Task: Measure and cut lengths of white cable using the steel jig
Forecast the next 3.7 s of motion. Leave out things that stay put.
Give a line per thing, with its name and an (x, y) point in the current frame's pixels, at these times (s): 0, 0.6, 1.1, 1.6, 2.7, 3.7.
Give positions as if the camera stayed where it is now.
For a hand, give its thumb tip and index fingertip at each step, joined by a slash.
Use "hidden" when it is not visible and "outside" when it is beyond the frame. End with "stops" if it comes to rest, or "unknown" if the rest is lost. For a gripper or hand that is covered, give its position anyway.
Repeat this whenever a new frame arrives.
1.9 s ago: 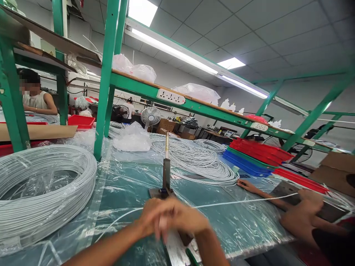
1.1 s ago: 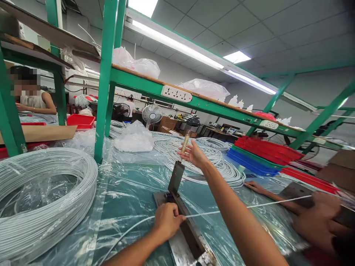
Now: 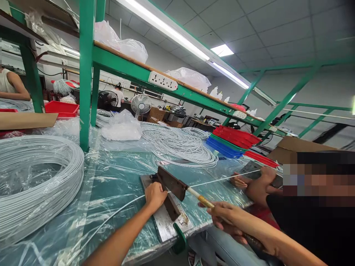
steel cutter lever with blade: (194, 194) (192, 181) (190, 171) (160, 144) (158, 147) (158, 147)
white cable strand: (165, 192) (147, 196) (150, 195) (138, 194) (164, 208) (153, 225)
left hand: (165, 192)/(163, 194) (164, 193)/(163, 195) (166, 184)/(160, 191) (151, 182)/(147, 192) (158, 197)/(158, 183) (89, 239)/(105, 231)

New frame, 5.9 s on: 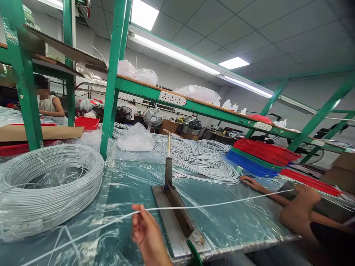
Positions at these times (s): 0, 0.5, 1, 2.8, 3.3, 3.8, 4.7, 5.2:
steel cutter lever with blade: (169, 157) (169, 157) (169, 157) (201, 205) (199, 192) (198, 180) (168, 155) (168, 157)
white cable strand: (153, 210) (151, 209) (179, 208) (173, 205) (148, 211) (130, 216) (126, 210) (158, 195)
right hand: (143, 206)/(131, 209) (101, 209)/(94, 228) unknown

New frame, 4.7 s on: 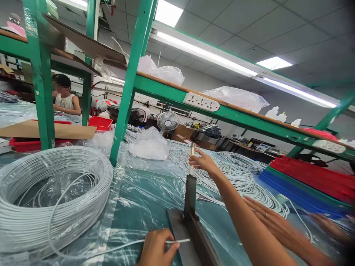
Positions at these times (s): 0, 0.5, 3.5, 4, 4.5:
white cable strand: (133, 243) (187, 250) outside (174, 258) (203, 259)
left hand: (176, 243)/(174, 246) (191, 236)/(196, 250) unknown
right hand: (190, 154)/(192, 152) outside (138, 264)/(116, 264) (98, 243)/outside (201, 198)/(194, 200)

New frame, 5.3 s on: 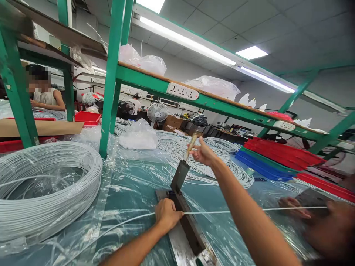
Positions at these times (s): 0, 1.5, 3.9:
steel cutter lever with blade: (185, 160) hidden (176, 163)
white cable strand: (182, 214) (139, 231) (176, 216)
left hand: (182, 213)/(176, 215) (181, 209)/(173, 215) (112, 213)/(118, 223)

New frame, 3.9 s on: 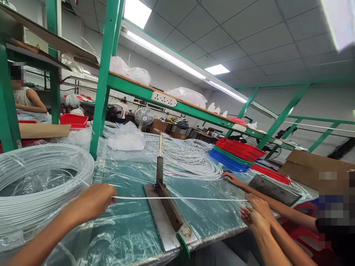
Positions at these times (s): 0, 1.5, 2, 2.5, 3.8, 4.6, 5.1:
steel cutter lever with blade: (160, 157) (160, 157) (160, 157) (161, 154) (188, 201) (176, 171) (169, 156)
white cable strand: (161, 198) (145, 208) (167, 202) hidden (152, 204) (143, 207) (136, 210)
left hand: (109, 198)/(114, 206) (129, 204)/(130, 204) (166, 202)/(164, 205) unknown
right hand: (237, 194)/(241, 203) (97, 211)/(92, 228) (135, 186)/(136, 198) (164, 141)/(160, 147) (200, 222)/(197, 223) unknown

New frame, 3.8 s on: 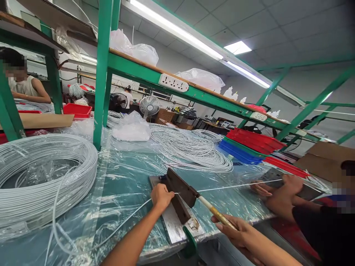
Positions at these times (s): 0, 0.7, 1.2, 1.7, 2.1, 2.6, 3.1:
steel cutter lever with blade: (200, 198) (185, 165) (178, 149) (167, 146) stops
white cable strand: (158, 197) (148, 201) (141, 204) (135, 210) (129, 216) (162, 222) outside
left hand: (171, 193)/(169, 196) (173, 184)/(163, 192) (157, 195)/(151, 202) unknown

